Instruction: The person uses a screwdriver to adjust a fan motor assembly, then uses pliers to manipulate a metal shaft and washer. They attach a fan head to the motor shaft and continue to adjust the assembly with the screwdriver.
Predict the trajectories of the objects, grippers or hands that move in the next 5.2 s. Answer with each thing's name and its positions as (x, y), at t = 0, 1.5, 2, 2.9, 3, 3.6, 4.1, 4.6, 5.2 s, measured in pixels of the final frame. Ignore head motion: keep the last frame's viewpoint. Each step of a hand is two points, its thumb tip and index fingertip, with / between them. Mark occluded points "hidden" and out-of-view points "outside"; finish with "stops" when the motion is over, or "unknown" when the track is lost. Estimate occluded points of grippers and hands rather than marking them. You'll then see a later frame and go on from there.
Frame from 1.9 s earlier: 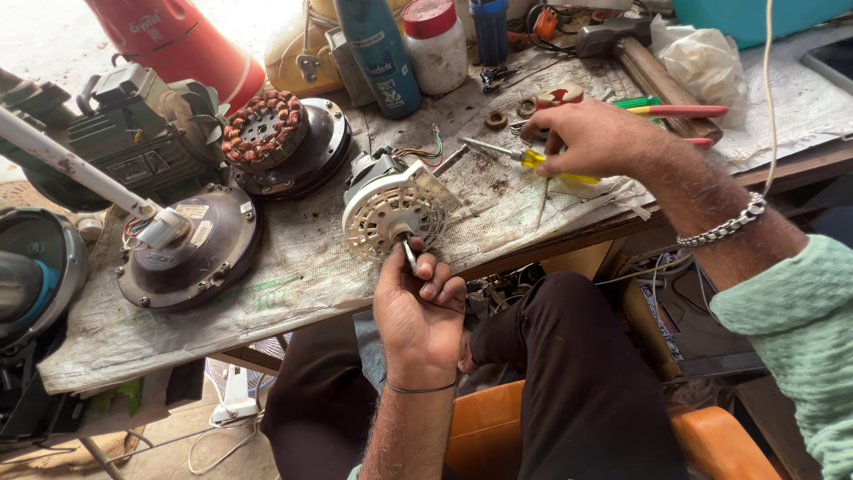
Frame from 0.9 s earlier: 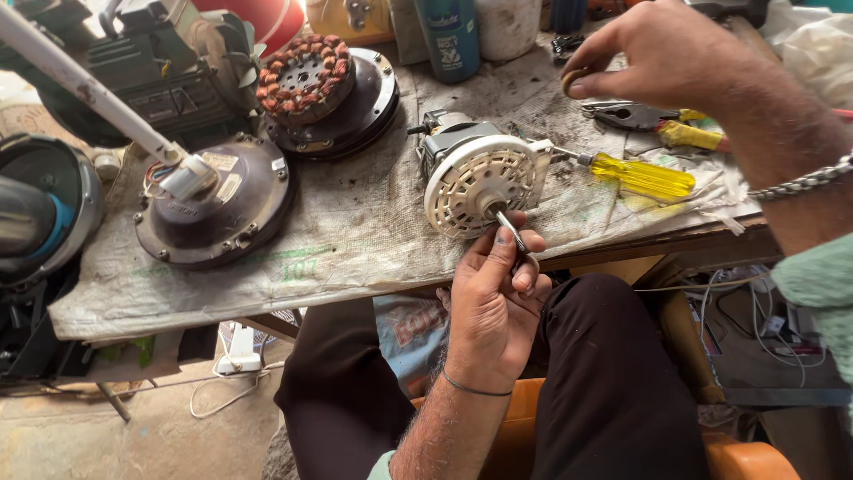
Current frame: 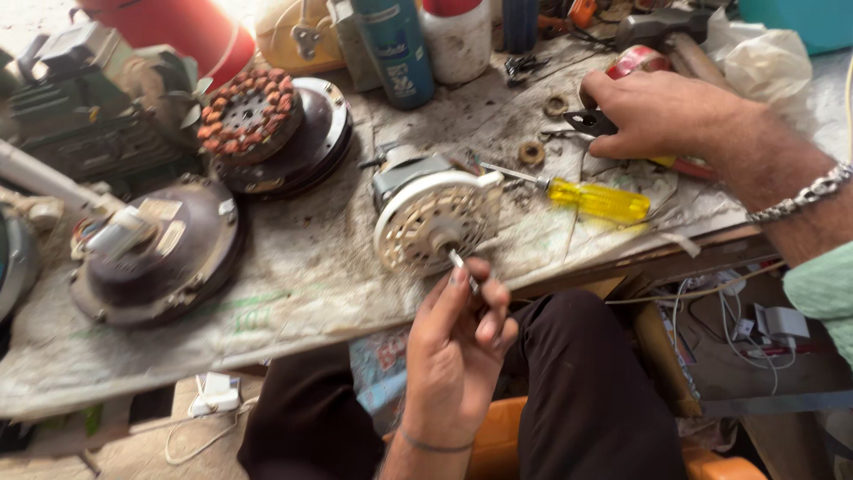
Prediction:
fan motor with white round cover: (429, 208) (358, 264) (426, 230) (429, 217) stops
pliers with red and yellow handles: (646, 144) hidden (629, 139) stops
small metal clip: hidden hidden (565, 115) (561, 211) (548, 242) (528, 289) (521, 293) (529, 316) (515, 292)
left hand: (455, 275)/(481, 269) (344, 370)/(366, 389) (446, 327)/(481, 323) (470, 295)/(515, 286) (493, 299)/(520, 276) (510, 300)/(527, 295) (510, 302)/(524, 299) (521, 312)/(524, 303) (504, 302)/(517, 301)
right hand: (598, 150)/(603, 102) (568, 146)/(553, 145) (580, 126)/(578, 109) (580, 222)/(569, 201) (577, 245)/(559, 223) (560, 289)/(537, 271) (553, 310)/(535, 281) (536, 303)/(535, 275) (555, 308)/(529, 276)

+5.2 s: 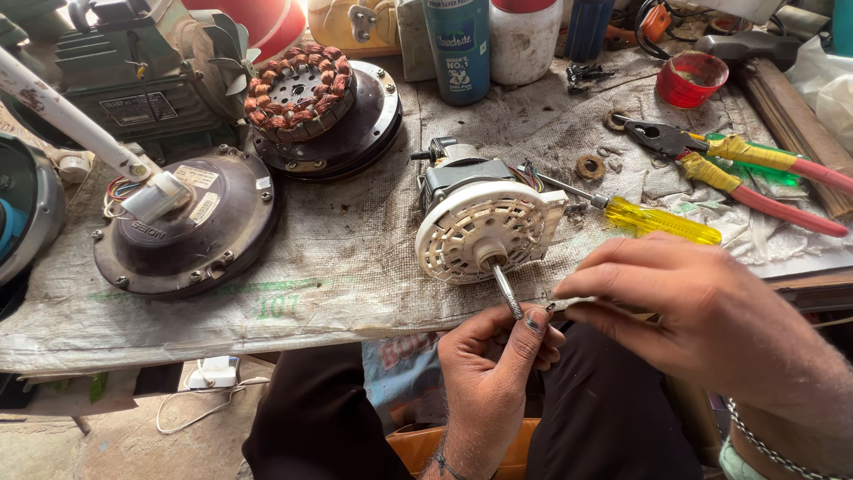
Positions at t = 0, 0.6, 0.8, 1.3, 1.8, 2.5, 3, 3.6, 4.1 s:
right hand: (593, 328)/(569, 292) (572, 344)/(566, 314) (583, 325)/(583, 293) (580, 332)/(564, 295) (586, 331)/(573, 300) (577, 337)/(562, 305) (703, 189)/(724, 152) (709, 203)/(736, 169) (711, 197)/(723, 166)

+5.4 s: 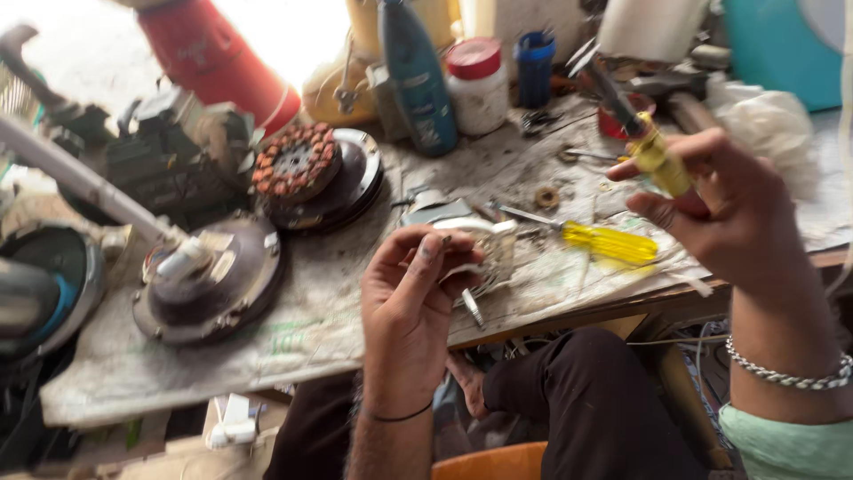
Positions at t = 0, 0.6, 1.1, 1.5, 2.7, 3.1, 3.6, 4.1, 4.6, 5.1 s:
fan motor with white round cover: (456, 240) (456, 240) (456, 240) (456, 240) (456, 240) (456, 240) (456, 240) (456, 240) (438, 255) (438, 255)
pliers with red and yellow handles: (656, 153) (559, 237) (578, 245) (585, 259) (566, 240) (647, 158) (645, 184) stops
small metal clip: (446, 240) (467, 264) (479, 281) (484, 294) (465, 271) (457, 276) (469, 278) (481, 280) (475, 284) (472, 283)
left hand: (430, 243)/(443, 235) (440, 261)/(454, 254) (454, 278)/(468, 267) (457, 288)/(474, 281) (438, 268)/(453, 265) (453, 282)/(454, 276) (464, 287)/(460, 281) (470, 294)/(471, 279) (488, 331)/(486, 319) (492, 335)/(483, 319)
right hand: (634, 201)/(654, 174) (576, 252)/(582, 237) (583, 248)/(600, 240) (589, 259)/(608, 248) (573, 254)/(582, 237) (654, 200)/(673, 164) (513, 278)/(507, 250) (494, 290)/(490, 267) (496, 289)/(485, 275) (492, 289)/(484, 275)

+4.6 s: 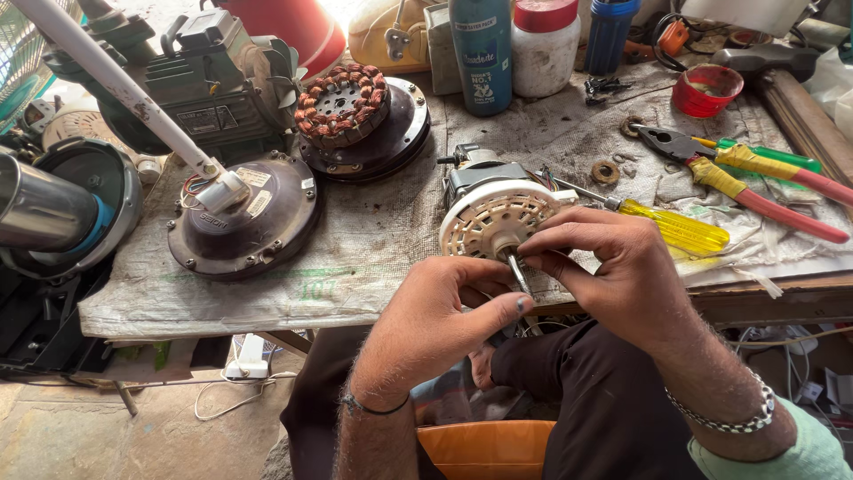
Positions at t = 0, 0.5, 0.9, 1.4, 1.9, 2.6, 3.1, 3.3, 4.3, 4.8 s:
left hand: (528, 303)/(523, 290) (531, 307)/(520, 290) (527, 305)/(518, 289) (531, 306)/(524, 292) (530, 307)/(523, 292) (533, 303)/(520, 333) (538, 302)/(529, 337) (539, 303)/(530, 338) (542, 302)/(528, 340) (543, 305)/(534, 298)
right hand: (537, 262)/(528, 246) (532, 261)/(526, 245) (526, 265)/(522, 244) (530, 263)/(527, 243) (532, 260)/(528, 245) (528, 259)/(519, 244) (542, 257)/(536, 229) (539, 259)/(531, 241) (542, 267)/(520, 250) (555, 269)/(529, 251)

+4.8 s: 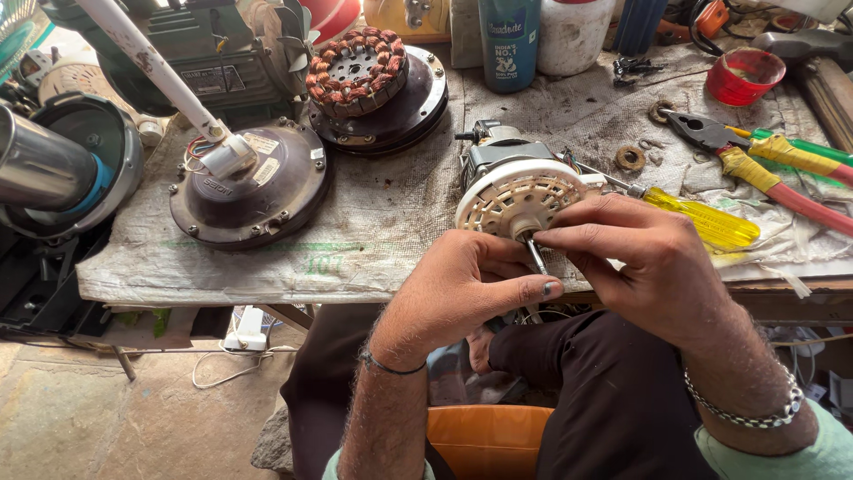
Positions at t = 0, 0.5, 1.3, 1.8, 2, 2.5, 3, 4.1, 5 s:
pliers with red and yellow handles: (754, 157) (754, 157) (737, 158) (848, 129) (708, 231) (667, 239) (667, 242) (654, 246) (768, 161)
left hand: (557, 291)/(546, 284) (538, 280)/(535, 272) (502, 247)/(522, 247) (514, 244)/(531, 245) (516, 240)/(533, 243) (520, 237)/(536, 240) (521, 237)/(533, 238) (521, 237)/(533, 238) (545, 251)/(560, 243)
right hand: (569, 255)/(544, 235) (559, 263)/(533, 238) (725, 197)/(762, 167) (808, 151)/(824, 128) (697, 253)/(698, 225) (672, 271)/(650, 213) (653, 273)/(643, 213) (643, 273)/(627, 209) (730, 195)/(788, 143)

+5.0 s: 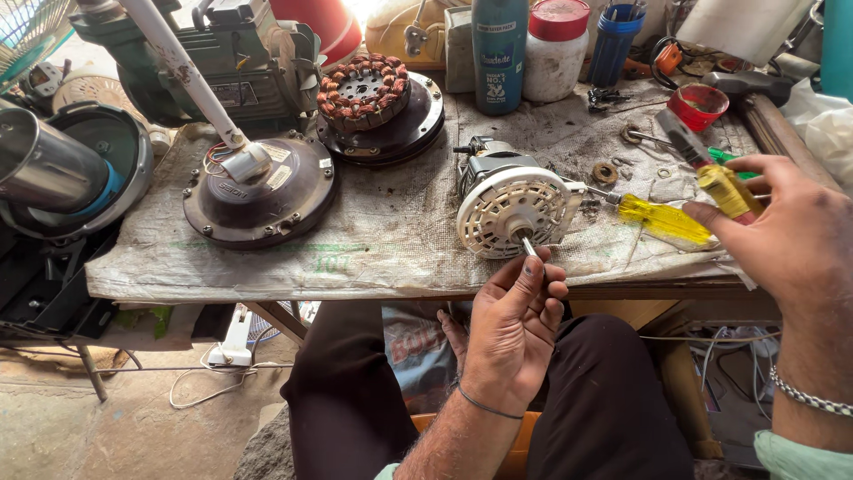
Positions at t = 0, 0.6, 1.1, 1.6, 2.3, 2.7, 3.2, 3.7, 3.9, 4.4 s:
pliers with red and yellow handles: (720, 184) (720, 185) (688, 188) stops
left hand: (530, 261)/(543, 255) (512, 260)/(531, 247) (512, 260)/(523, 257) (498, 262)/(516, 254) (497, 266)/(516, 249) (507, 274)/(516, 240) (523, 259)/(523, 229) (518, 263)/(517, 224) (520, 257)/(487, 211) (509, 238)/(459, 212)
right hand: (691, 215)/(737, 170) (688, 210)/(747, 169) (623, 230)/(638, 201) (526, 276)/(536, 258) (528, 283)/(542, 265) (515, 267)/(551, 290) (533, 279)/(556, 279) (524, 286)/(556, 282) (523, 274)/(550, 281) (528, 284)/(551, 265)

